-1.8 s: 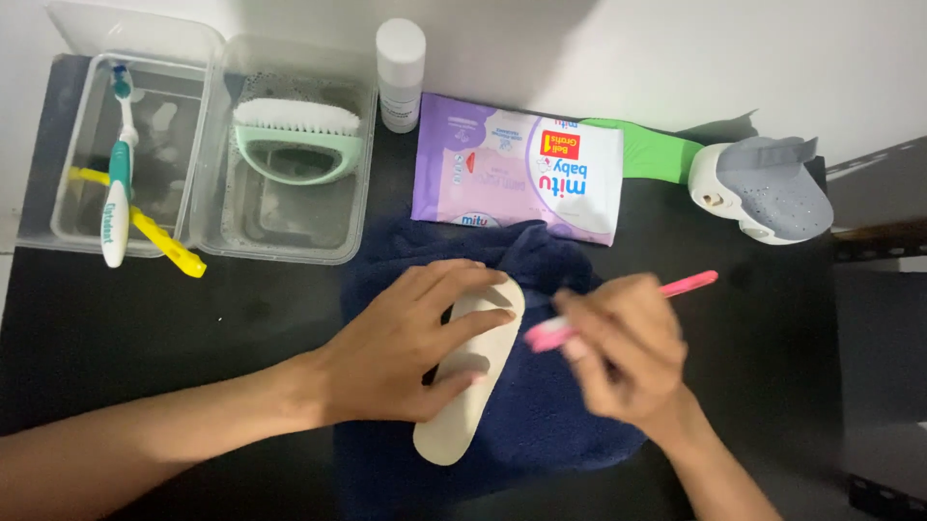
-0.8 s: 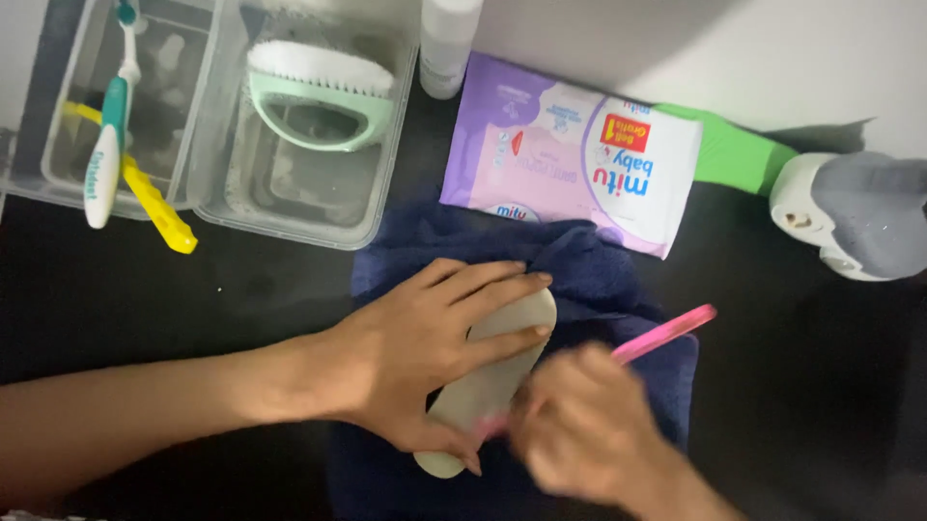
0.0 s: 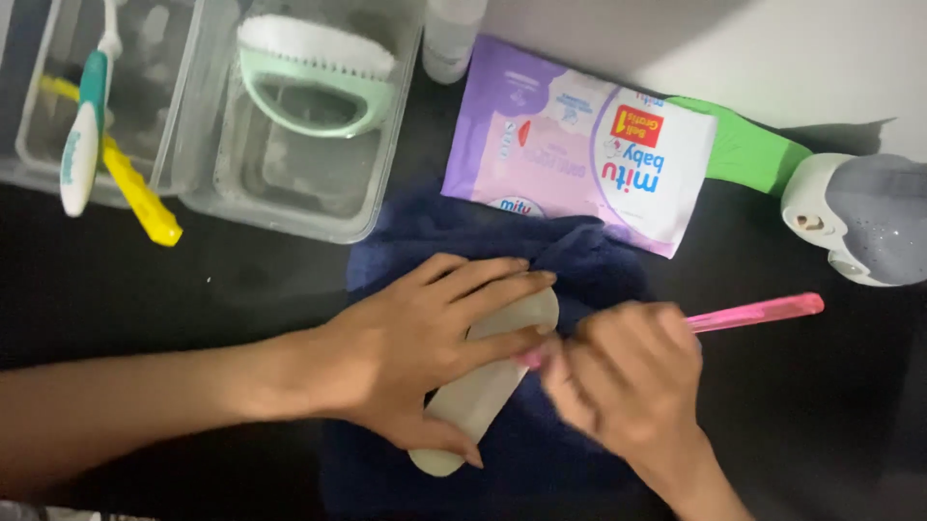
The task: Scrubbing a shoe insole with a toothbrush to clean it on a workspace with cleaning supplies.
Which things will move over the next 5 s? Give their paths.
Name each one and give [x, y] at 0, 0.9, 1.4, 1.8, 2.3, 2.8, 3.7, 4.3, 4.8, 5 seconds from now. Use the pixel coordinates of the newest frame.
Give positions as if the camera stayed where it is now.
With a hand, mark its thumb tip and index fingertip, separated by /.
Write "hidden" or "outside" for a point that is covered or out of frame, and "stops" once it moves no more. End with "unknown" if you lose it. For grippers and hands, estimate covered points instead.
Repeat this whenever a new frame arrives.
pink toothbrush: [674, 327] [593, 353] [612, 375] [573, 388] [641, 333] [682, 329] [692, 297] [587, 379] [622, 388] [651, 353]
left hand: [479, 466]/[541, 334] [428, 509]/[544, 327] [439, 490]/[550, 323] [451, 492]/[545, 323] [446, 496]/[550, 321] [441, 506]/[552, 313] [470, 477]/[549, 312] [430, 496]/[547, 315] stops
right hand: [550, 332]/[580, 365] [486, 426]/[502, 430] [512, 423]/[543, 460] [473, 448]/[496, 465] [546, 383]/[585, 408] [540, 352]/[604, 391] [596, 298]/[615, 325] [520, 438]/[535, 462] [526, 419]/[542, 450] [544, 384]/[576, 405]

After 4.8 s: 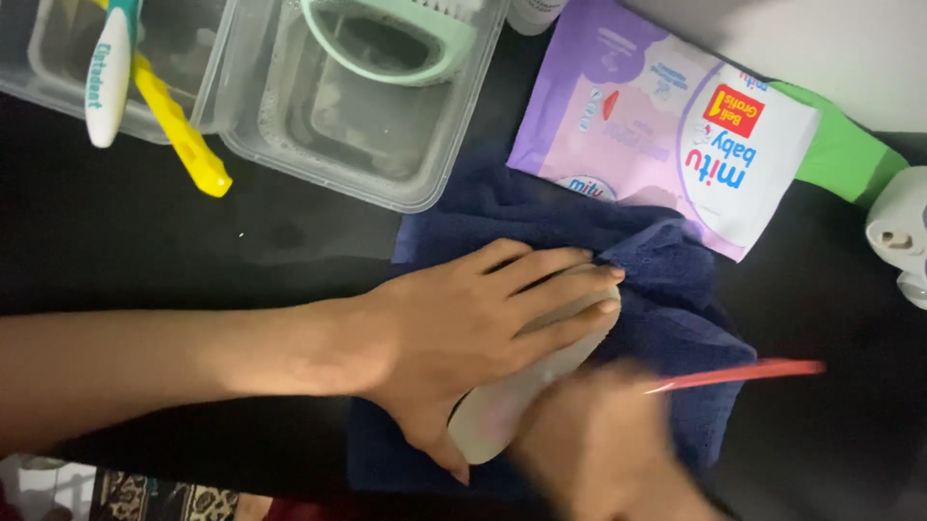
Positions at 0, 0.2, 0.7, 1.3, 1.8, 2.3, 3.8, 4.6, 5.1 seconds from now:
pink toothbrush: [659, 386] [696, 355] [595, 413] [620, 393] [713, 347] [599, 383] [732, 339] [697, 345] [642, 337]
left hand: [458, 479]/[608, 310] [463, 481]/[611, 310] [466, 480]/[611, 310] [463, 480]/[606, 306] [467, 479]/[613, 302] [470, 476]/[606, 307] [474, 475]/[624, 297] [456, 509]/[628, 312] [477, 487]/[625, 313]
right hand: [552, 406]/[566, 439] [575, 373]/[606, 397] [486, 451]/[507, 468] [529, 434]/[551, 464] [586, 349]/[604, 373] [474, 441]/[518, 458] [594, 361]/[610, 402] [602, 362]/[617, 387] [546, 388]/[554, 398]

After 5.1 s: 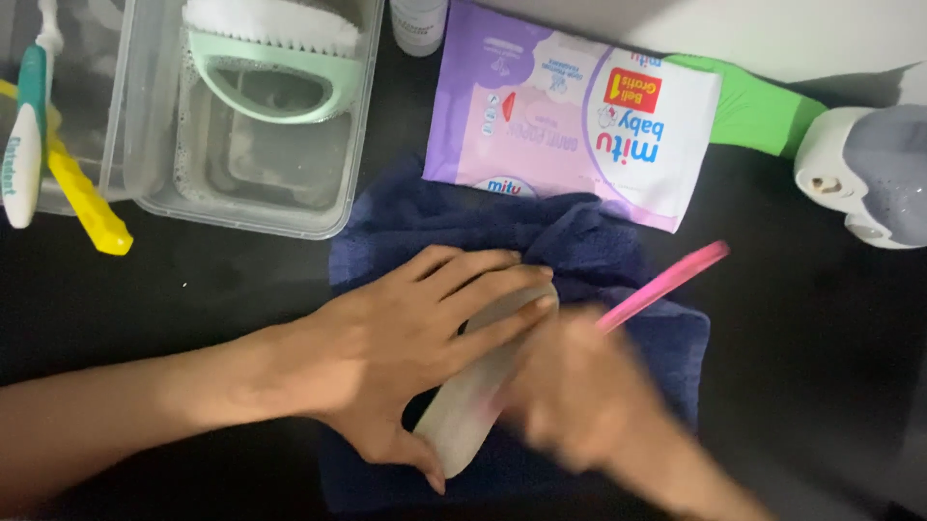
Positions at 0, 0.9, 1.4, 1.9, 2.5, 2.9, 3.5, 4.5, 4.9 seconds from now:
beige shoe insole: [485, 372] [478, 396] [477, 394] [475, 387] [475, 388] [474, 387] [468, 387] stops
pink toothbrush: [603, 326] [634, 313] [617, 322] [658, 320] [680, 303] [669, 307] [652, 312] [681, 343] [604, 331]
left hand: [445, 496]/[551, 307] [469, 494]/[551, 332] [478, 451]/[548, 311] [479, 448]/[544, 307] [479, 445]/[549, 301] [477, 447]/[548, 300] [473, 455]/[544, 285] [476, 453]/[544, 292] [473, 460]/[539, 292]
right hand: [517, 390]/[528, 398] [542, 370]/[571, 349] [515, 379]/[534, 375] [528, 361]/[551, 363] [537, 332]/[561, 336] [537, 336]/[566, 328] [522, 333]/[535, 329] [533, 360]/[528, 330] [537, 362]/[519, 336]

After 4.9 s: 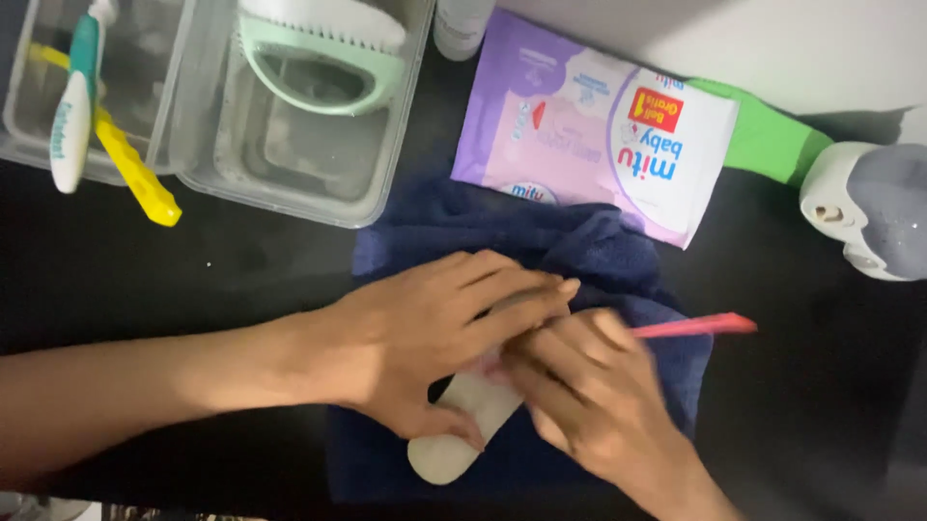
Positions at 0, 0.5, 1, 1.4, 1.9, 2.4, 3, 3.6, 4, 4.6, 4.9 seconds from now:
beige shoe insole: [487, 384] [492, 383] [493, 380] [495, 377] [498, 376] [496, 377] [506, 374] [496, 376] [504, 369] [511, 387] [524, 412]
pink toothbrush: [620, 337] [661, 340] [662, 339] [693, 345] [676, 334] [701, 341] [635, 357] [596, 394] [635, 363] [651, 371] [762, 334]
left hand: [493, 453]/[566, 293] [489, 446]/[572, 290] [487, 449]/[576, 286] [501, 450]/[573, 273] [500, 451]/[574, 278] [489, 447]/[573, 280] [488, 448]/[577, 305] [419, 497]/[570, 313] [471, 486]/[574, 314] [483, 480]/[586, 324] [497, 474]/[599, 323]
right hand: [552, 363]/[536, 337] [559, 333]/[555, 342] [542, 345]/[527, 338] [567, 314]/[567, 305] [578, 320]/[575, 324] [599, 316]/[588, 309] [535, 387]/[520, 381] [513, 447]/[494, 429] [525, 405]/[547, 407] [545, 413]/[552, 410] [624, 319]/[631, 316]

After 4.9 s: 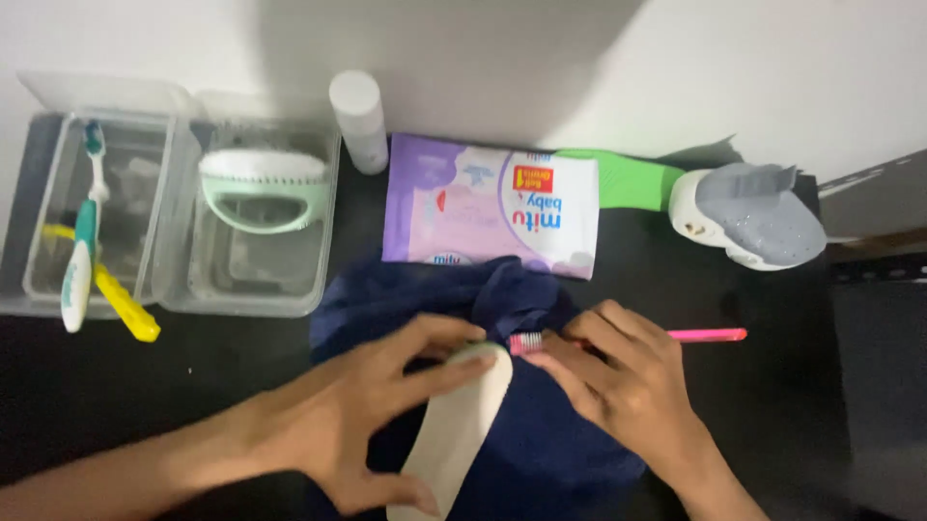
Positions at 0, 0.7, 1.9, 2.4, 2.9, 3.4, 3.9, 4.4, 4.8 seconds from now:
pink toothbrush: [629, 339] [563, 378] [562, 403] [572, 375] [598, 369] [548, 388] [546, 377] [590, 345] [579, 352]
left hand: [440, 503]/[492, 355] [451, 464]/[485, 358] [454, 486]/[496, 345] [452, 493]/[494, 347] [458, 496]/[496, 347] [453, 498]/[493, 344] stops
right hand: [526, 349]/[533, 346] [473, 414]/[484, 407] [464, 441]/[477, 438] [468, 418]/[507, 423] [496, 386]/[500, 385] [484, 426]/[466, 422] [467, 404]/[481, 402] [484, 365]/[503, 363] [474, 372]/[489, 370]

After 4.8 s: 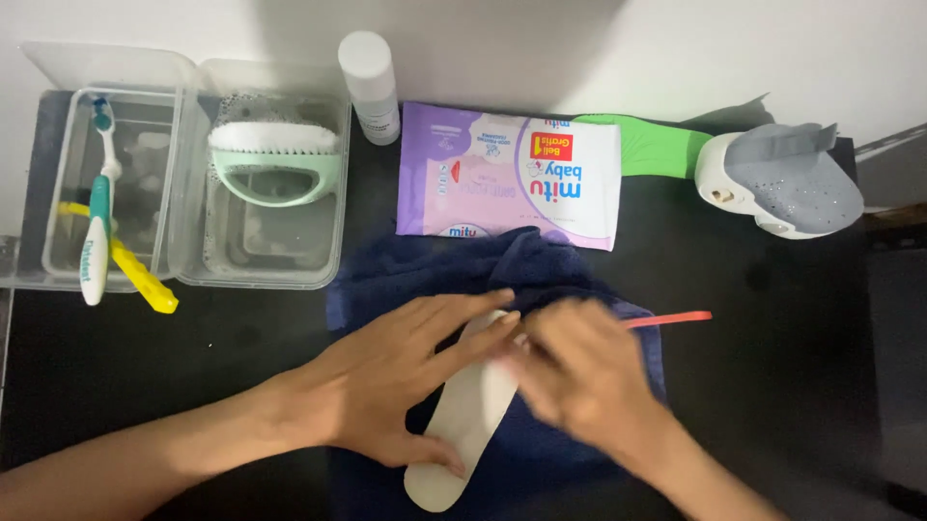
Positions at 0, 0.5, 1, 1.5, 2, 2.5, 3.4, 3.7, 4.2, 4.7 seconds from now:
pink toothbrush: [601, 329] [577, 336] [632, 323] [561, 367] [568, 343] [587, 344] [557, 370] [558, 366] [584, 337] [568, 365]
right hand: [493, 349]/[508, 348] [493, 374]/[486, 374] [512, 345]/[532, 337] [482, 399]/[479, 400] [501, 381]/[483, 384] [493, 379]/[501, 372] [473, 418]/[489, 413] [485, 413]/[477, 401] [500, 392]/[501, 384] [485, 412]/[497, 407]

